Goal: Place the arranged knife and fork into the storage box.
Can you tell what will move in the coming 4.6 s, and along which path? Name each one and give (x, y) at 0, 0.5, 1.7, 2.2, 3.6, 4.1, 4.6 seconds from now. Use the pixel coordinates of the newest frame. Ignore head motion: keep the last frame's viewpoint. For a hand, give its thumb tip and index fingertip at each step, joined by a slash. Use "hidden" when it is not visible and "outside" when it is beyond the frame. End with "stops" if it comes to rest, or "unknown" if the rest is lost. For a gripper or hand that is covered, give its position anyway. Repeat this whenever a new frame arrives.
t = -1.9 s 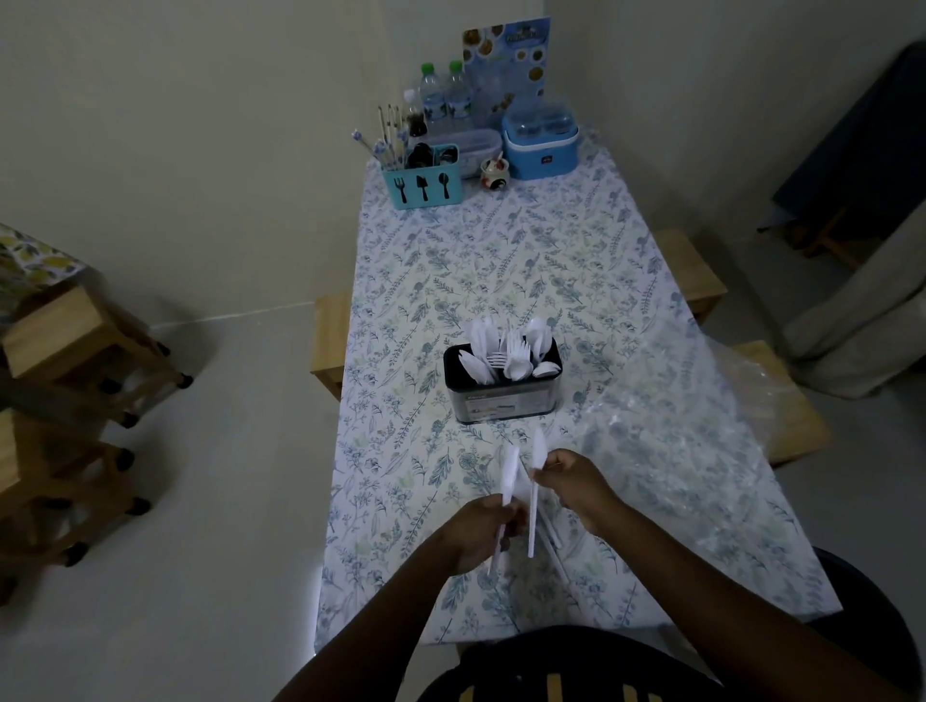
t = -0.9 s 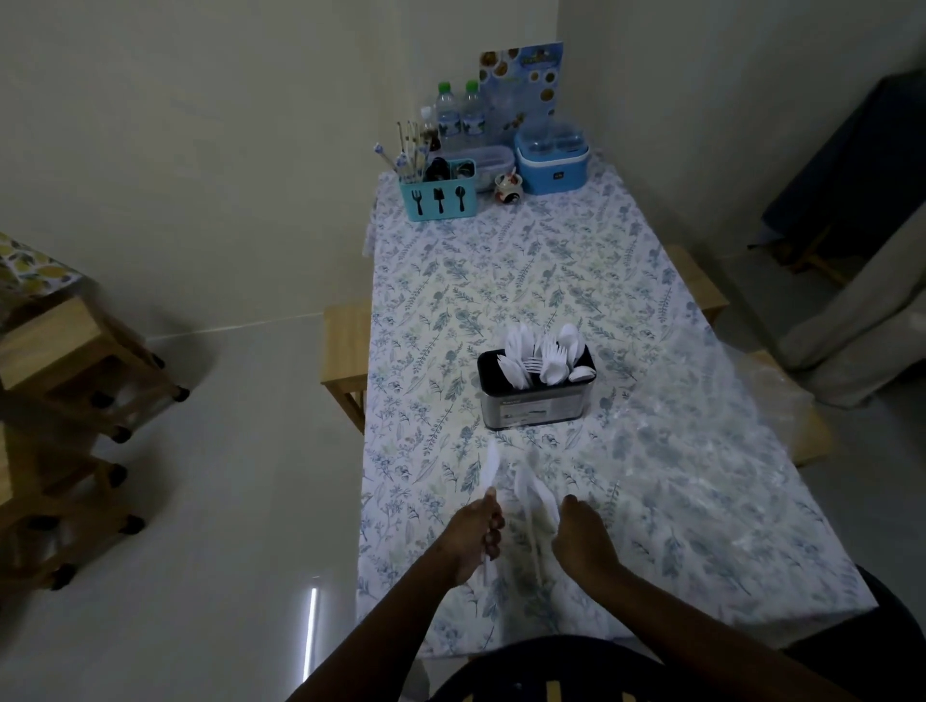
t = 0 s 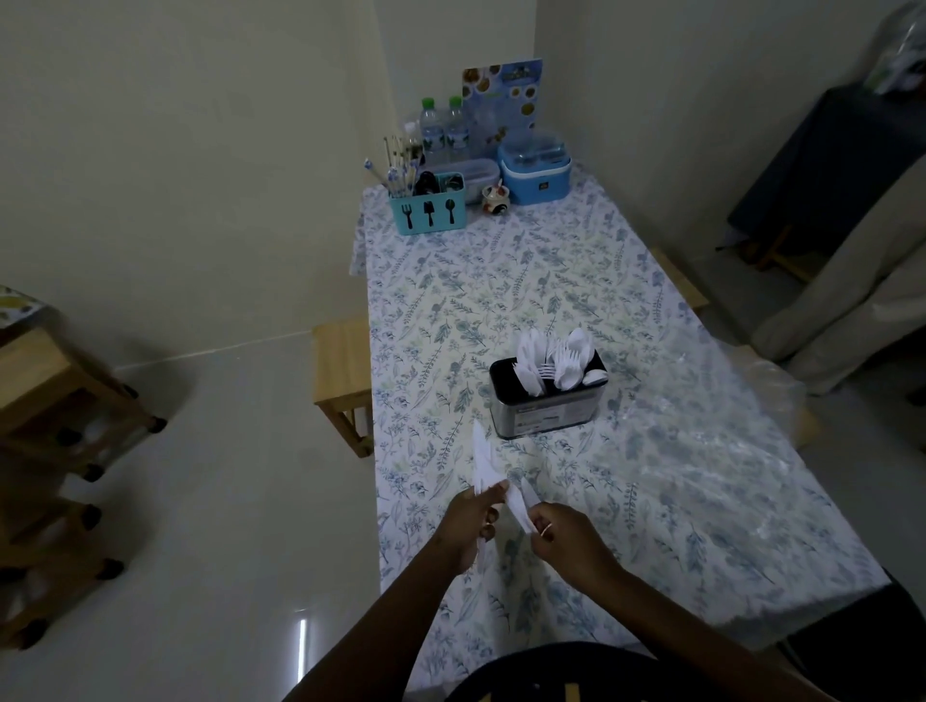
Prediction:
white plastic knives (bunch): (482, 485) (460, 488) (480, 499) (497, 468) (562, 461) (511, 369) (530, 361)
white plastic knife: (522, 514) (490, 517) hidden hidden hidden hidden hidden
left hand: (506, 487)/(507, 495) (466, 470)/(475, 475) (501, 479)/(506, 478) (509, 452)/(514, 453) (580, 442)/(577, 452) (542, 358)/(532, 372) (559, 371)/(538, 375)
right hand: (533, 533)/(537, 536) (518, 527)/(508, 542) (570, 550)/(574, 545) (569, 508)/(568, 516) (616, 478)/(602, 494) (626, 467)/(606, 482) (617, 469)/(596, 480)

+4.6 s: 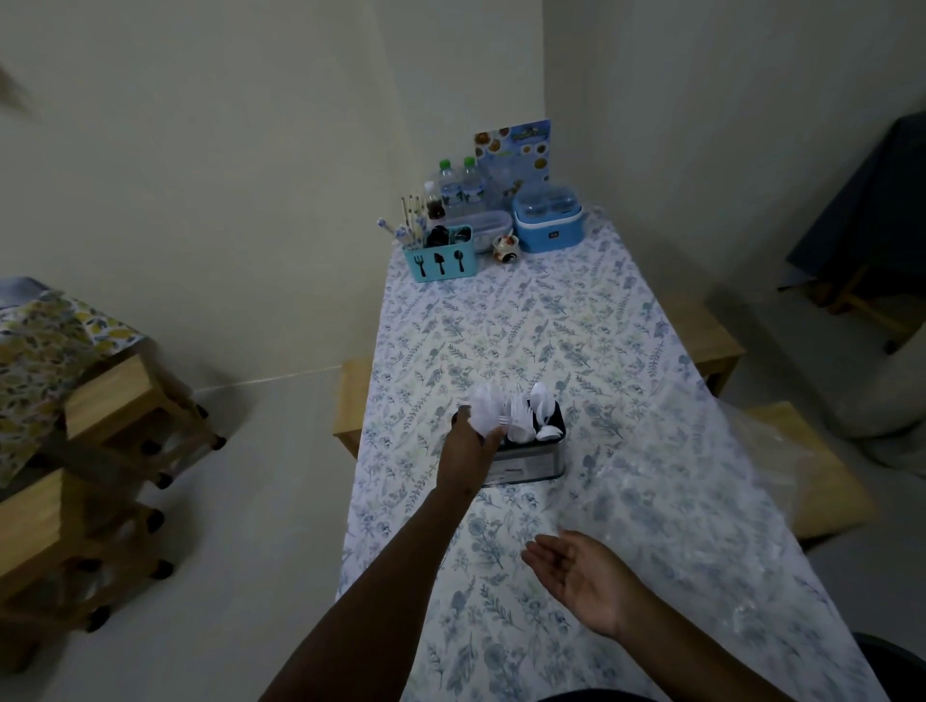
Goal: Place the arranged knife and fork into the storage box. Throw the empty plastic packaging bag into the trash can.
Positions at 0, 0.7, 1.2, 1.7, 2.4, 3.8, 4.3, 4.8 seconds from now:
clear plastic packaging bag: (699, 495) (699, 495) (678, 528) (679, 529) (674, 519) (635, 567) (645, 575) (623, 569)
left hand: (505, 426)/(489, 428) (552, 546)/(559, 526) (556, 569)/(595, 551) (618, 617)/(627, 556) (659, 586)/(634, 537) (554, 502)/(561, 503) (612, 559)/(596, 505) (584, 555)/(543, 518)
right hand: (551, 531)/(529, 541) (623, 573)/(623, 554) (646, 656)/(632, 623) (697, 581)/(691, 544) (773, 496)/(818, 496) (682, 683)/(640, 626) (660, 688)/(638, 650) (703, 581)/(712, 540)

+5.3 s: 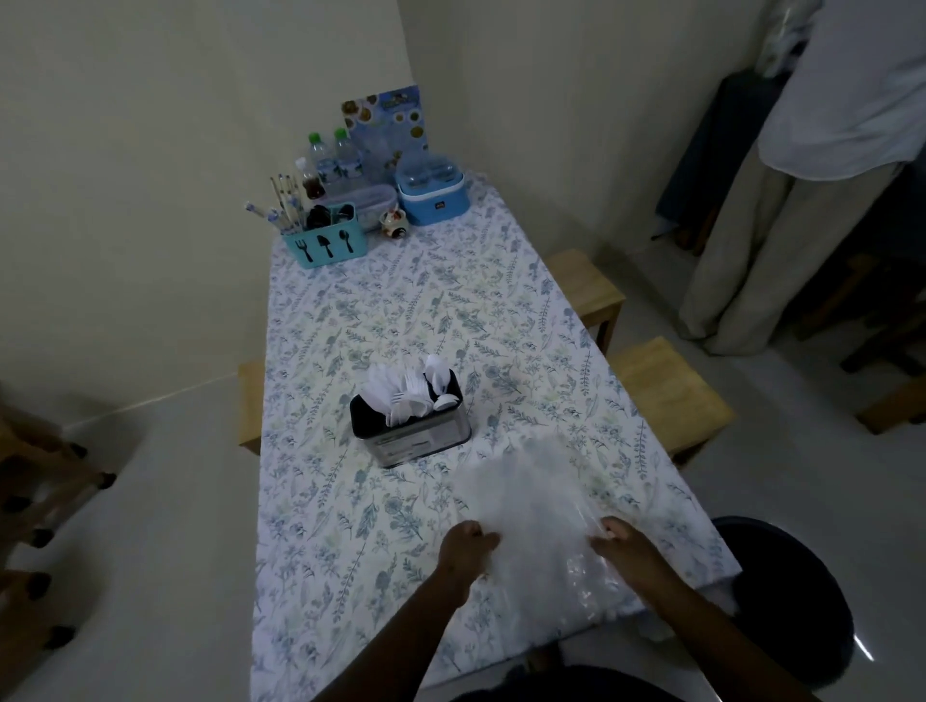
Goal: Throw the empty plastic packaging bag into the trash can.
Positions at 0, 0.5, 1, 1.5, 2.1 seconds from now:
clear plastic packaging bag: (538, 533) (704, 548) (885, 610) (808, 602) (739, 607)
left hand: (504, 538)/(489, 546) (647, 566)/(652, 550) (813, 576)/(805, 571) (763, 579)/(770, 585) (711, 614)/(708, 603)
right hand: (587, 537)/(587, 527) (759, 600)/(758, 590) outside (852, 662)/(845, 659) (758, 641)/(768, 633)

